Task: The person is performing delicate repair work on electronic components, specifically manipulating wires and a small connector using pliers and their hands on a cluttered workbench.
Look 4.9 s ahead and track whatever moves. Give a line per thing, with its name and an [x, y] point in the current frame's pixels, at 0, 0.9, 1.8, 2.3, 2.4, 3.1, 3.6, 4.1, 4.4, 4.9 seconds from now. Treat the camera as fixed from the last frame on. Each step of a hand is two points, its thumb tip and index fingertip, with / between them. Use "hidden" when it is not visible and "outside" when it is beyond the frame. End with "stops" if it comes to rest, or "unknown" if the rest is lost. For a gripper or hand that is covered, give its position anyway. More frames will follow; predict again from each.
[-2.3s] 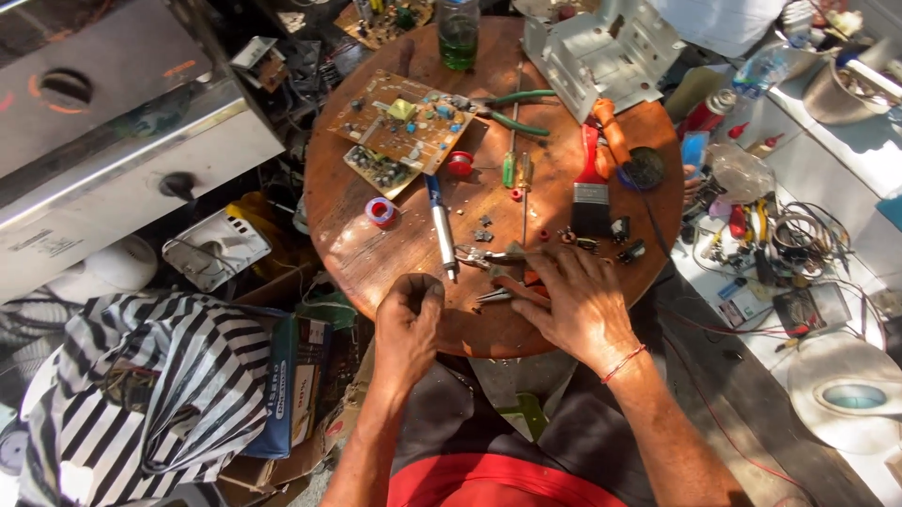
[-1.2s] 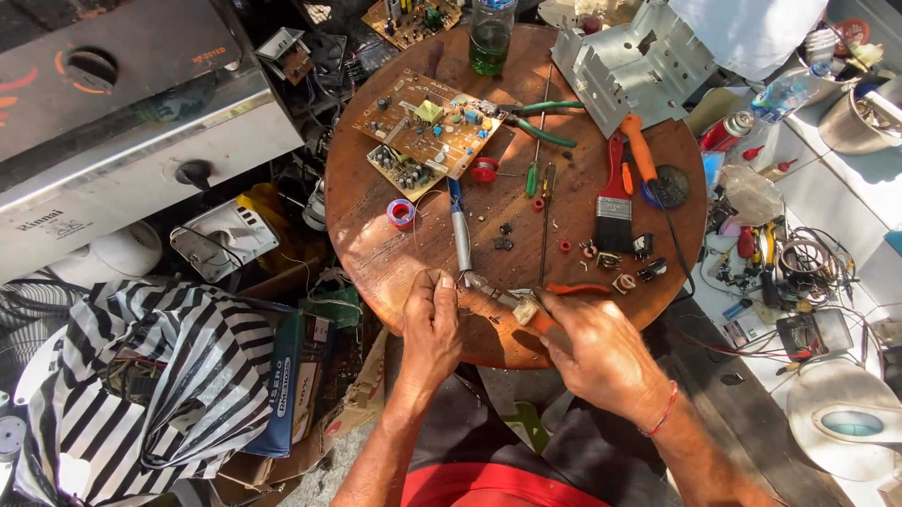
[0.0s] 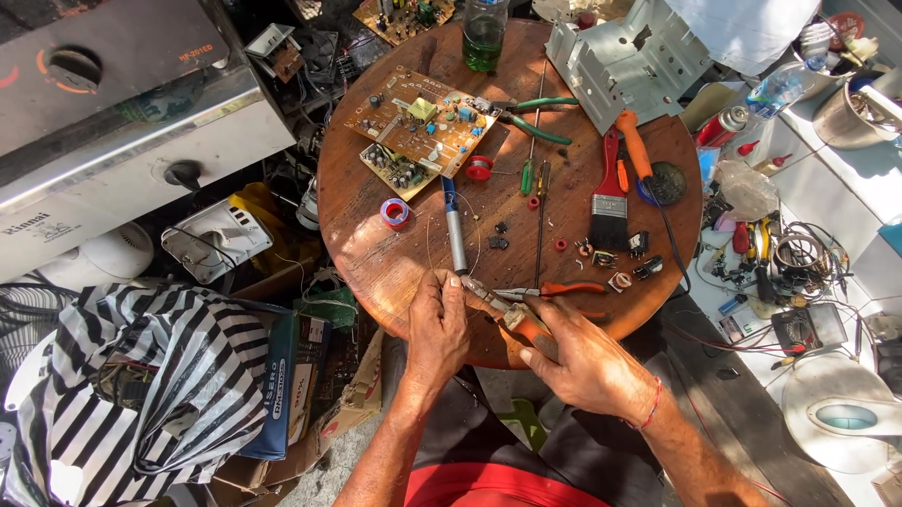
cutting pliers with worn orange handles: [507, 311] [536, 255] [542, 267] stops
small coil component with copper wire: hidden hidden [422, 300] [445, 305] [458, 313] [507, 356] [517, 370] [530, 370] [523, 364] hidden
left hand: [456, 280]/[464, 290] [450, 288]/[465, 302] [435, 299]/[429, 281] [444, 314]/[447, 295] [451, 317]/[454, 300] [501, 372]/[501, 342] [515, 392]/[514, 354] [530, 390]/[526, 379] [526, 385]/[522, 385] [531, 395]/[526, 387]
right hand: [527, 355]/[527, 304] [535, 289]/[555, 247] [895, 451]/outside [745, 480]/[736, 503] [758, 491]/outside [518, 393]/[534, 370] [527, 383]/[538, 371] [539, 384]/[537, 372] stops

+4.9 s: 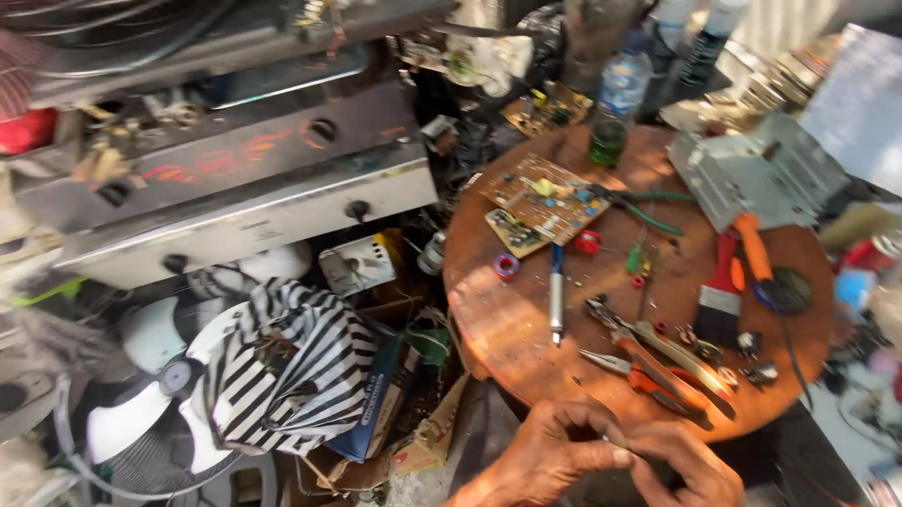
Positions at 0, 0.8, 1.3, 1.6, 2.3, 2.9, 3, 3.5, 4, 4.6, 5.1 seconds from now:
small coil component with copper wire: hidden hidden [681, 415] [680, 406] [682, 407] [661, 389] [662, 396] [668, 379] [666, 381] [658, 387] [665, 400]
left hand: [623, 457]/[619, 449] [635, 403]/[639, 392] [674, 433]/[681, 402] [675, 429]/[675, 393] [673, 432]/[680, 414] [649, 408]/[662, 370] [649, 412]/[669, 381] [641, 413]/[661, 386] [654, 398]/[661, 370] [651, 412]/[661, 376] [657, 420]/[663, 379]
right hand: [633, 467]/[629, 450] [664, 445]/[683, 437] [718, 441]/[743, 449] [712, 438]/[731, 441] [691, 441]/[712, 411] [682, 433]/[696, 411] [673, 421]/[681, 406] [676, 421]/[680, 408] [679, 414]/[694, 419] [675, 422]/[675, 406] [672, 419]/[698, 408]

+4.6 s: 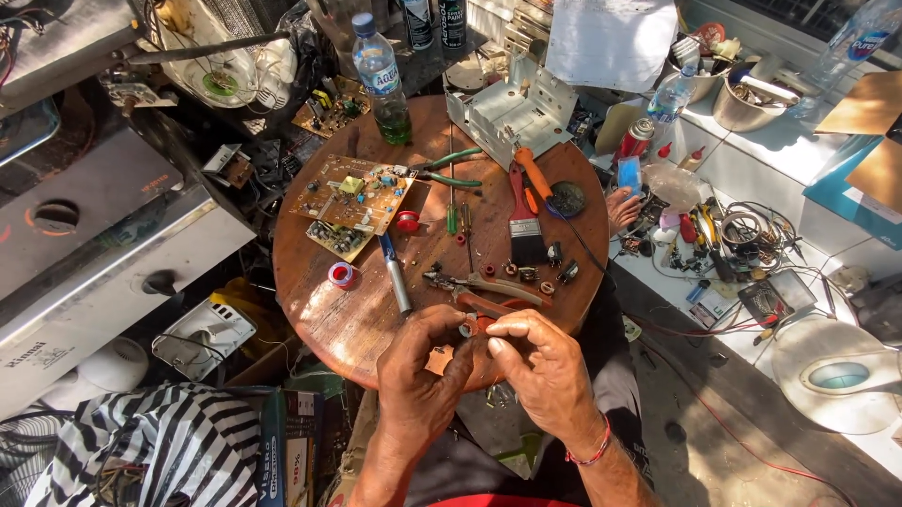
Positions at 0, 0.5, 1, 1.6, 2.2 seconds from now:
right hand: [493, 349]/[487, 336] [489, 348]/[501, 329] [481, 372]/[479, 354] [484, 351]/[483, 321] [496, 344]/[489, 339]

